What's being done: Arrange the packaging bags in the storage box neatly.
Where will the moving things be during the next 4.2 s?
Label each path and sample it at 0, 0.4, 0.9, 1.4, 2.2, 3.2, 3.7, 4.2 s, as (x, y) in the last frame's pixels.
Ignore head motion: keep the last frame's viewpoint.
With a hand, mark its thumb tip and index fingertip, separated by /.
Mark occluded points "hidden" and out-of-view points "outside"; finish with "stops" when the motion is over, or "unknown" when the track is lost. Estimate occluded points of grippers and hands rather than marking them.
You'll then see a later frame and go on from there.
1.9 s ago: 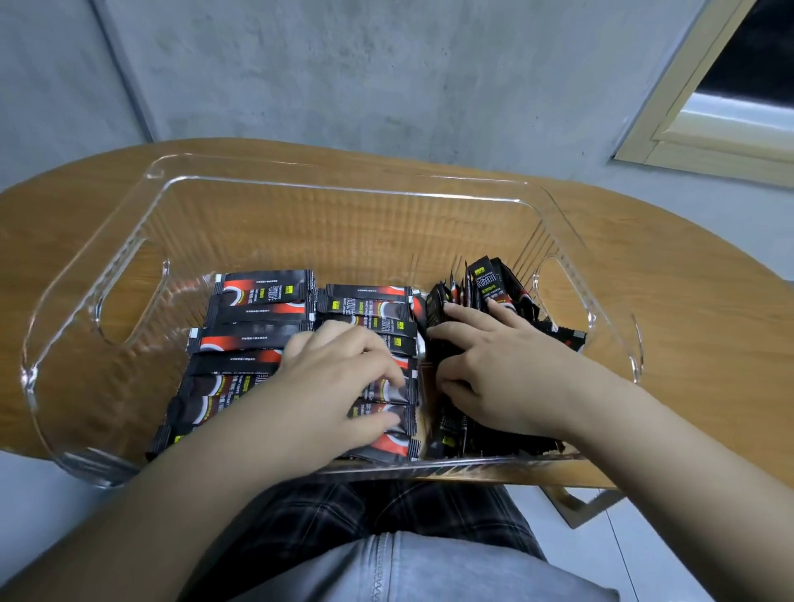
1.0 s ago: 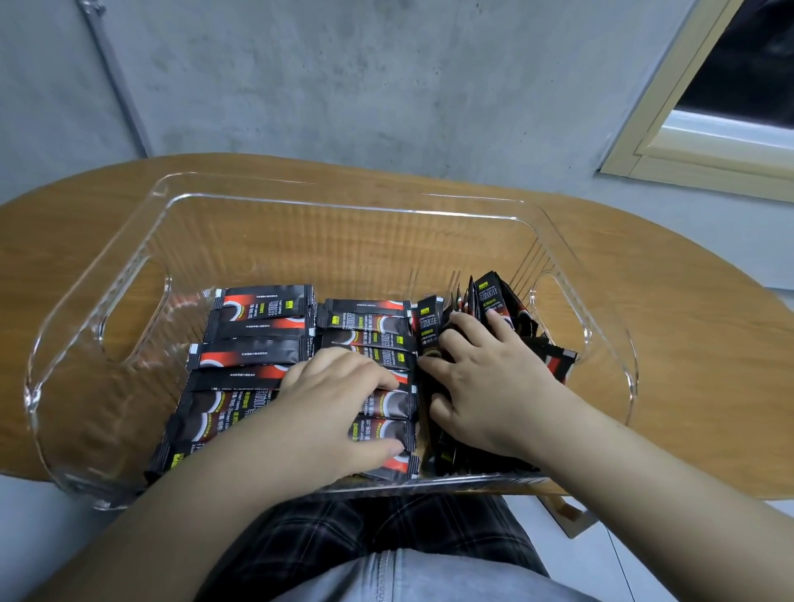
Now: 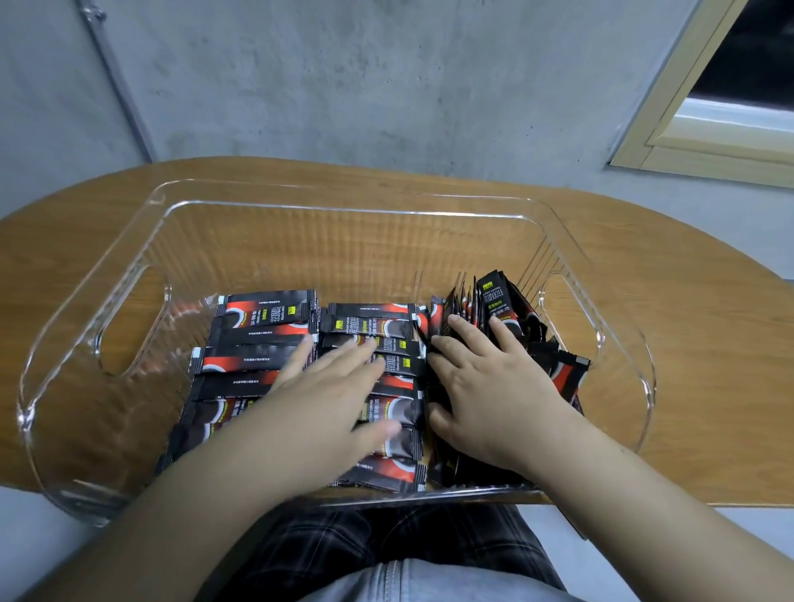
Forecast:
small bunch of black coffee sachets: (452, 315) (452, 315) (452, 315) (458, 309) (456, 316) (401, 300) (395, 276) (391, 321)
left hand: (398, 410)/(390, 341) (396, 363)/(406, 319) (414, 327)/(414, 292) (443, 307)/(469, 289) (424, 294)/(435, 292) (346, 286)/(359, 285) (352, 271)/(353, 277) (353, 321)/(352, 328)
right hand: (424, 399)/(442, 373) (424, 397)/(446, 381) (429, 389)/(445, 361) (427, 392)/(435, 362) (427, 405)/(448, 366) (418, 387)/(422, 338) (423, 417)/(445, 390) (424, 405)/(444, 376)

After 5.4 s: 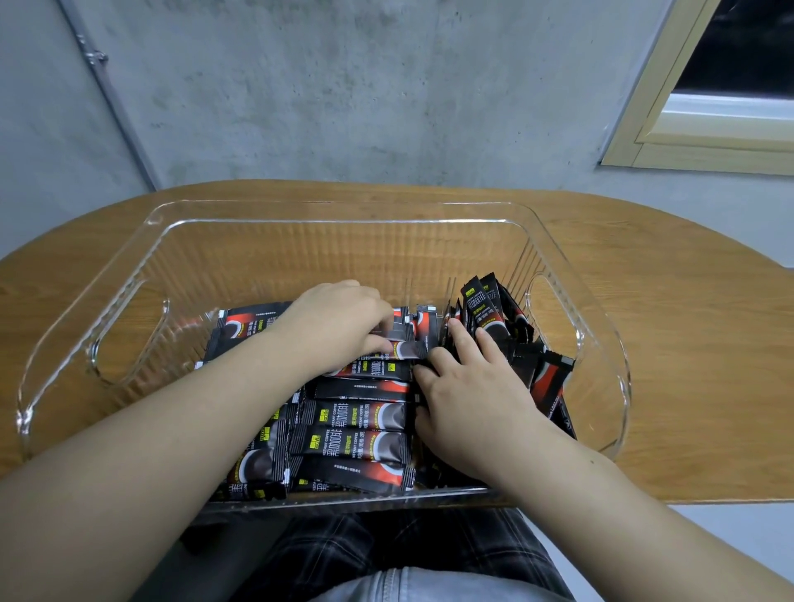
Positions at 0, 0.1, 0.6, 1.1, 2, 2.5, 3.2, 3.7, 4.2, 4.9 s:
small bunch of black coffee sachets: (392, 343) (398, 345) (388, 343) (385, 345) hidden hidden hidden (372, 340) stops
small bunch of black and red coffee sachets: (426, 328) (426, 328) (426, 328) (426, 328) (431, 334) (436, 331) (443, 327) (410, 293) (371, 334) (368, 352)
left hand: (399, 339)/(388, 325) (401, 348)/(394, 330) (383, 348)/(382, 336) (370, 348)/(358, 346) (429, 330)/(446, 313) unknown
right hand: (415, 406)/(437, 375) (416, 404)/(435, 374) (415, 404)/(431, 372) (417, 411)/(437, 382) (424, 429)/(447, 391) (420, 416)/(444, 369) (426, 406)/(450, 376) (424, 413)/(446, 377) (426, 399)/(447, 376) (426, 399)/(448, 375)

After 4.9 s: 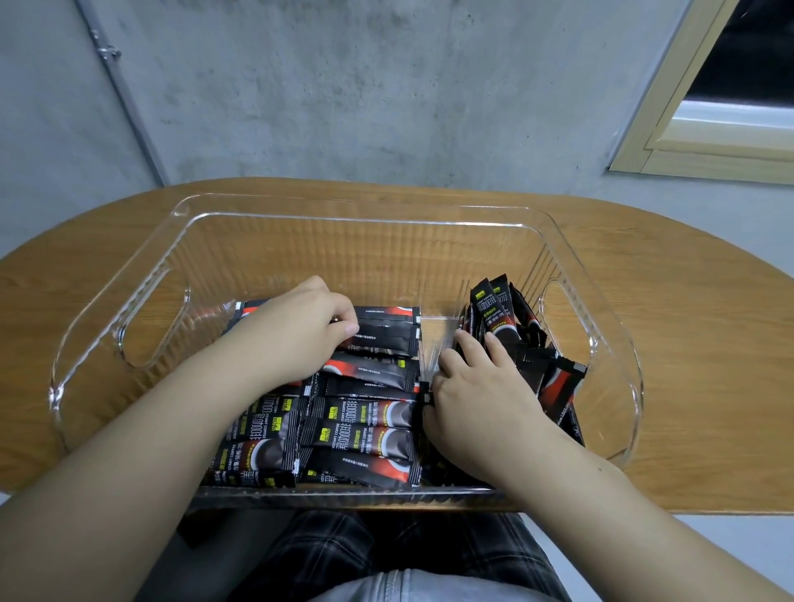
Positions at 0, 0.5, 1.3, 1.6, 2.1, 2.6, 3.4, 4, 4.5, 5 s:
small bunch of black and red coffee sachets: (376, 354) (382, 385) (392, 378) (382, 373) stops
black coffee sachets with yellow labels: (493, 310) (493, 310) (493, 310) (493, 310) (493, 310) (493, 310) (501, 320) (483, 273) (375, 374) (374, 394)
left hand: (360, 319)/(354, 339) (368, 370)/(348, 369) (397, 380)/(390, 354) (335, 366)/(342, 336) (297, 343)/(325, 329) (374, 383)/(384, 360) (490, 302)/(521, 303) (477, 273)/(474, 262) (365, 389)/(357, 386) (366, 382)/(367, 387)
right hand: (431, 402)/(453, 378) (433, 400)/(453, 380) (430, 398)/(451, 372) (429, 405)/(448, 372) (427, 409)/(439, 382) (426, 411)/(442, 386) (426, 437)/(444, 384) (419, 410)/(433, 358) (436, 383)/(424, 343) (437, 380)/(431, 351)

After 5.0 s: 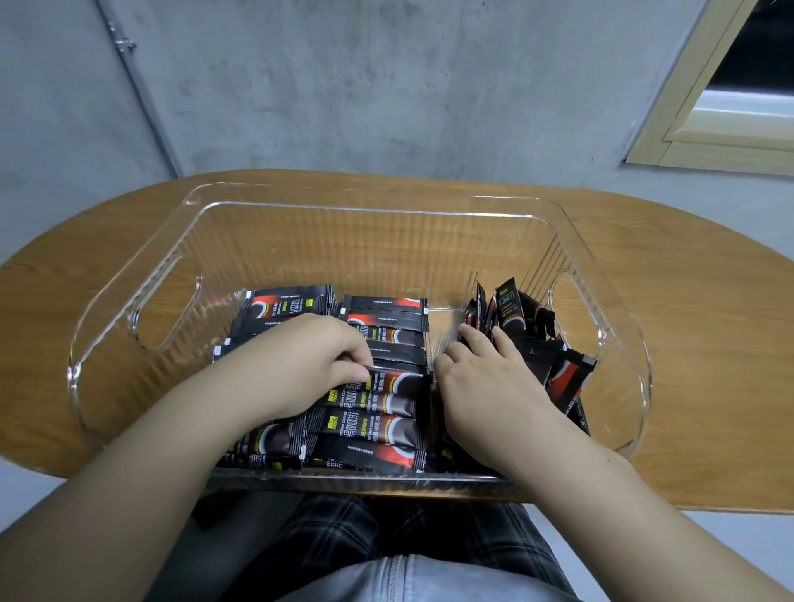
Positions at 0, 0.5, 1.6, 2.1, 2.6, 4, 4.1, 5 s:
black coffee sachets with yellow labels: (381, 382) (382, 399) (395, 394) stops
black coffee sachet: hidden hidden hidden hidden hidden (451, 453) (454, 448) (430, 392)
left hand: (373, 370)/(374, 376) (377, 411)/(374, 394) (405, 453)/(399, 433) (396, 465)/(381, 438) (400, 468)/(373, 437) (454, 460)/(459, 434) (456, 457)/(469, 433) (410, 383)/(416, 385)
right hand: (444, 370)/(438, 342) (452, 380)/(459, 390) (451, 383)/(459, 388) (444, 376)/(435, 343) (443, 375)/(433, 343) (444, 381)/(425, 357) (445, 381)/(425, 358) (460, 373)/(432, 348)

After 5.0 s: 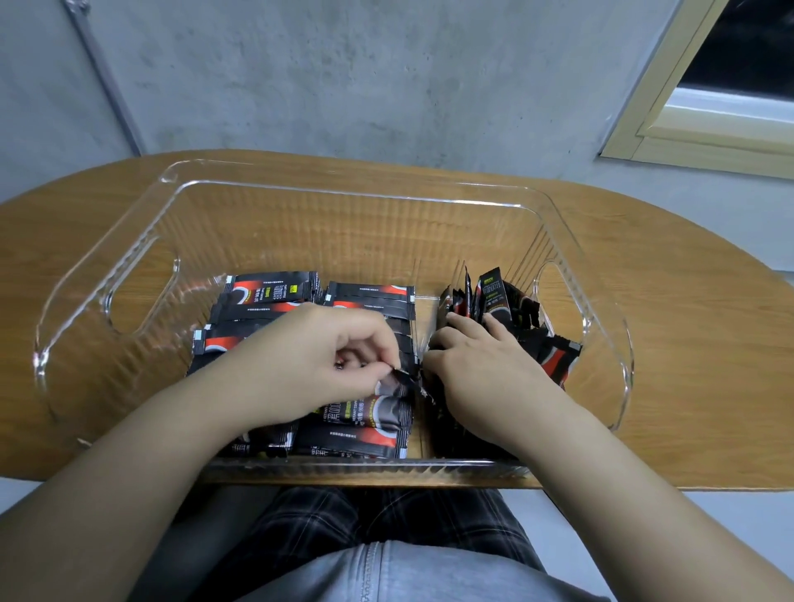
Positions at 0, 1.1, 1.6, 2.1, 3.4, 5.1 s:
black coffee sachet: (409, 382) (347, 443) (357, 438) (368, 434) (381, 395) (381, 395)
left hand: (389, 374)/(396, 376) (310, 399)/(310, 412) unknown

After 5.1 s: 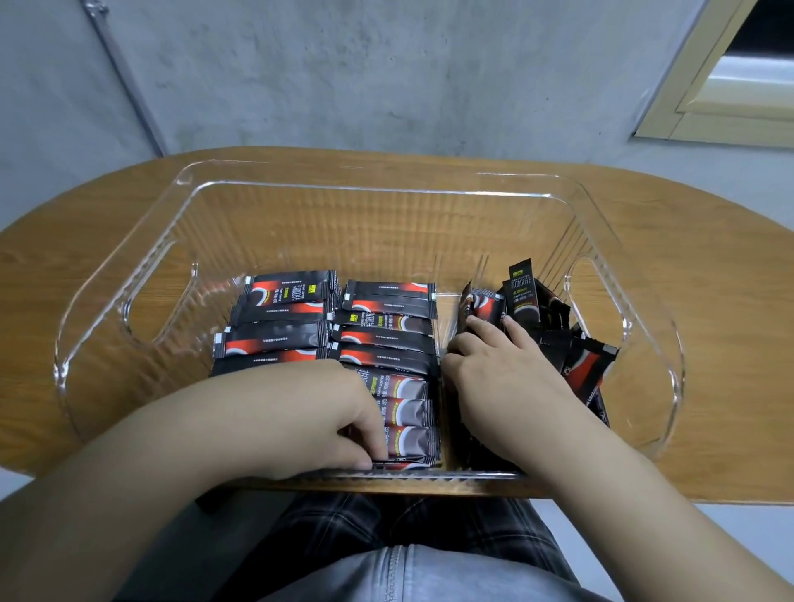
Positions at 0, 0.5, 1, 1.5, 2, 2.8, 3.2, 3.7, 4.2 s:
black coffee sachets with yellow labels: (395, 387) (395, 387) (404, 389) (413, 390) (401, 387) (378, 382) stops
black coffee sachet: hidden hidden (419, 444) (379, 440) stops
right hand: (456, 367)/(429, 337) (455, 367)/(429, 336) (454, 366)/(431, 337) (453, 367)/(431, 334) (450, 367)/(431, 338) (439, 375)/(433, 346) (459, 412)/(460, 385) stops

